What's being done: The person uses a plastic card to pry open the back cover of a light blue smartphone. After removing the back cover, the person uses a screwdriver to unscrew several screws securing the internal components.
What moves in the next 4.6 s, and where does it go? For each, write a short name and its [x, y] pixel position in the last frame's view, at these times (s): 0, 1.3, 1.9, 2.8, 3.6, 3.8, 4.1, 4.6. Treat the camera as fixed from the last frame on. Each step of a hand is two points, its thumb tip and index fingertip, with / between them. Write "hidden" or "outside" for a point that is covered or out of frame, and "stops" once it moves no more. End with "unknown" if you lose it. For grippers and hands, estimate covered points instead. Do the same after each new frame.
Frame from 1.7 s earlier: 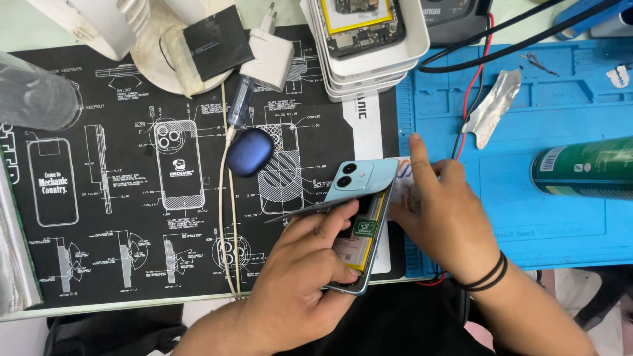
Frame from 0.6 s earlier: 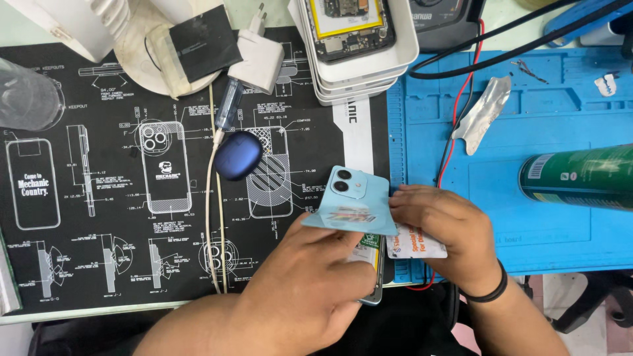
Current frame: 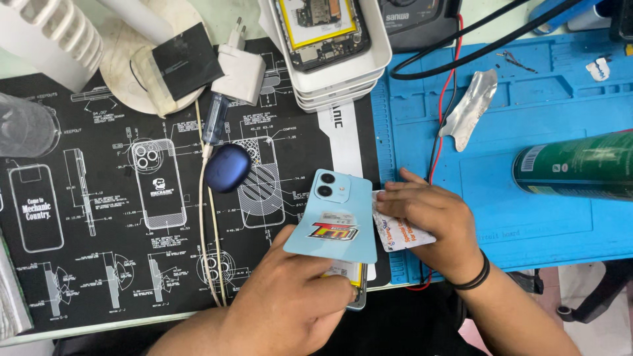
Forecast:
white plastic pry card: [400, 227] [388, 217] [391, 206] stops
green spray can: [576, 166] [576, 166] [576, 166] [541, 202] [479, 207] [572, 204] [575, 147] [575, 147]
left hand: [341, 304]/[337, 302] [344, 296]/[334, 297] [342, 295]/[331, 296] [350, 297]/[353, 291] [349, 293]/[350, 283] [347, 292]/[349, 282] [343, 291]/[340, 289] [346, 291]/[343, 289]
right hand: [380, 228]/[381, 206] [373, 210]/[370, 193] [420, 207]/[413, 168] [503, 220]/[524, 163] [463, 231]/[468, 159] [498, 208]/[551, 133] unknown

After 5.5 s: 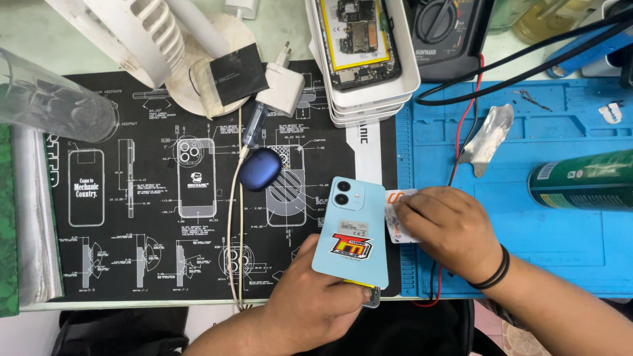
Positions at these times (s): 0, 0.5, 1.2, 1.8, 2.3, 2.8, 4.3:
light blue smartphone: [352, 235] [351, 239] [367, 235] [389, 216] [371, 208] [358, 212] [369, 220]
white plastic pry card: [404, 217] [412, 215] [430, 208] [459, 200] [444, 210] [432, 223] [450, 233]
left hand: [364, 300]/[362, 299] [363, 299]/[362, 292] [370, 301]/[373, 294] [361, 311]/[359, 299] [397, 245]/[327, 164] [390, 229]/[324, 174] [398, 237]/[337, 185]
right hand: [411, 220]/[401, 206] [440, 210]/[424, 177] [418, 201]/[400, 190] [425, 207]/[427, 181] [407, 219]/[412, 191] [412, 221]/[418, 211] [431, 228]/[437, 214]

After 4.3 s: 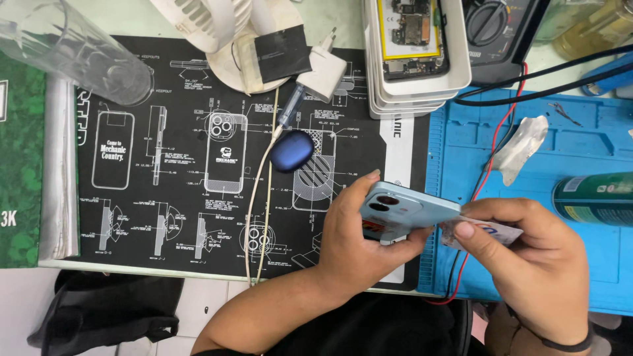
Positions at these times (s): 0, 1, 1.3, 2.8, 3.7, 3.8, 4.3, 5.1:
light blue smartphone: [401, 213] [391, 214] [386, 220] [384, 234] [388, 241] [386, 242] [385, 247] [389, 247]
white plastic pry card: [482, 233] [472, 224] [468, 225] [460, 234] [463, 236] [463, 239] [469, 247] [479, 248]
left hand: [426, 233]/[374, 174] [408, 219]/[401, 192] [405, 222]/[398, 198] [407, 223]/[395, 210] [406, 224]/[393, 215] [406, 227]/[394, 218] [407, 238]/[396, 226] [413, 254]/[399, 241]
right hand: [461, 227]/[468, 214] [440, 218]/[452, 207] [436, 220]/[447, 211] [441, 221]/[449, 214] [444, 224]/[455, 218] [444, 226]/[452, 219] [445, 234]/[449, 227] [451, 257]/[454, 246]

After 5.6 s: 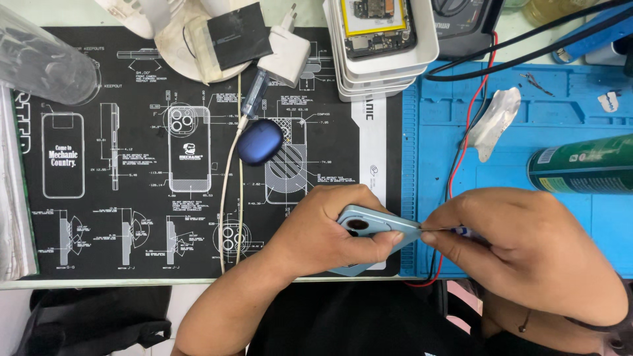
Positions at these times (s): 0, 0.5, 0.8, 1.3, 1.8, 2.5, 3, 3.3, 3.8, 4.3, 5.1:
light blue smartphone: [369, 237] [367, 236] [368, 218] [361, 226] [349, 247] [338, 207] [322, 198] [316, 196] [313, 196] [312, 193] [318, 194]
white plastic pry card: [457, 232] [454, 228] [449, 209] [444, 237] [423, 265] [431, 235] [400, 234] [391, 236] [387, 244] [391, 260] [420, 235]
left hand: [394, 244]/[381, 230] [394, 239]/[381, 227] [398, 213]/[364, 167] [392, 253]/[353, 155] [378, 276]/[383, 195] [318, 262]/[318, 161] [340, 222]/[280, 179] [321, 224]/[275, 177] [316, 225]/[267, 173] [329, 202]/[246, 157] [329, 198]/[260, 165]
right hand: [434, 245]/[430, 227] [430, 239]/[428, 225] [434, 200]/[431, 196] [476, 219]/[455, 191] [419, 255]/[425, 232] [405, 223]/[418, 212] [384, 230]/[398, 220] [379, 232]/[392, 223] [376, 234]/[387, 226] [380, 245]/[391, 225] [399, 235]/[398, 206]

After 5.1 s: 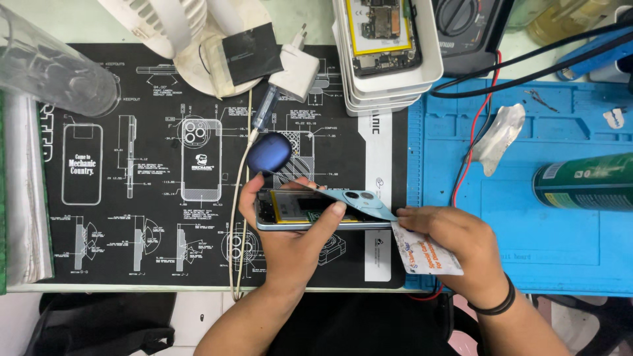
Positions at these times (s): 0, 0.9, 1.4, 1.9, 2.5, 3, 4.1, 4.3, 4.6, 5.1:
green spray can: [586, 183] [586, 183] [586, 183] [599, 237] [513, 247] [503, 245] [597, 181] stops
right hand: [405, 248]/[404, 220] [406, 252]/[406, 206] unknown

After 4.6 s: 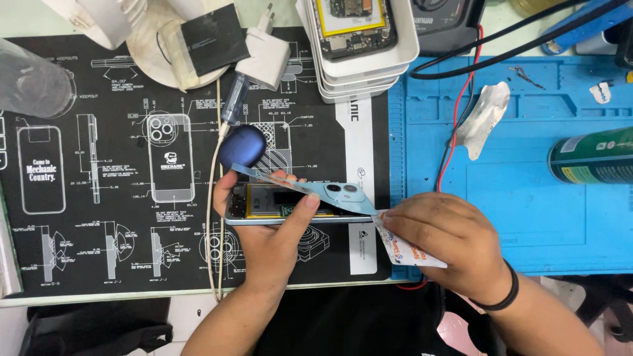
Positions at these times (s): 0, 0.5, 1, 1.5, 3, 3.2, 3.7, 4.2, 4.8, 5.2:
white plastic pry card: [408, 242] [400, 241] [413, 233] [414, 225] [415, 243] [413, 254] [403, 258] [402, 244] [398, 231] [398, 227]
left hand: [311, 202]/[240, 171] [311, 198]/[239, 168] [317, 208]/[241, 173] [318, 218]/[234, 180] [318, 219]/[234, 172] [319, 214]/[237, 170] [319, 217]/[239, 174] [319, 216]/[242, 175] [317, 213]/[237, 171] [315, 210]/[241, 169]
right hand: [393, 247]/[388, 218] [390, 242]/[384, 213] [389, 231]/[397, 215] [379, 227]/[382, 213] [379, 235]/[390, 216] [387, 252]/[390, 223] [386, 239]/[387, 219] [383, 229]/[379, 207] [377, 219]/[376, 201] [383, 229]/[374, 201]

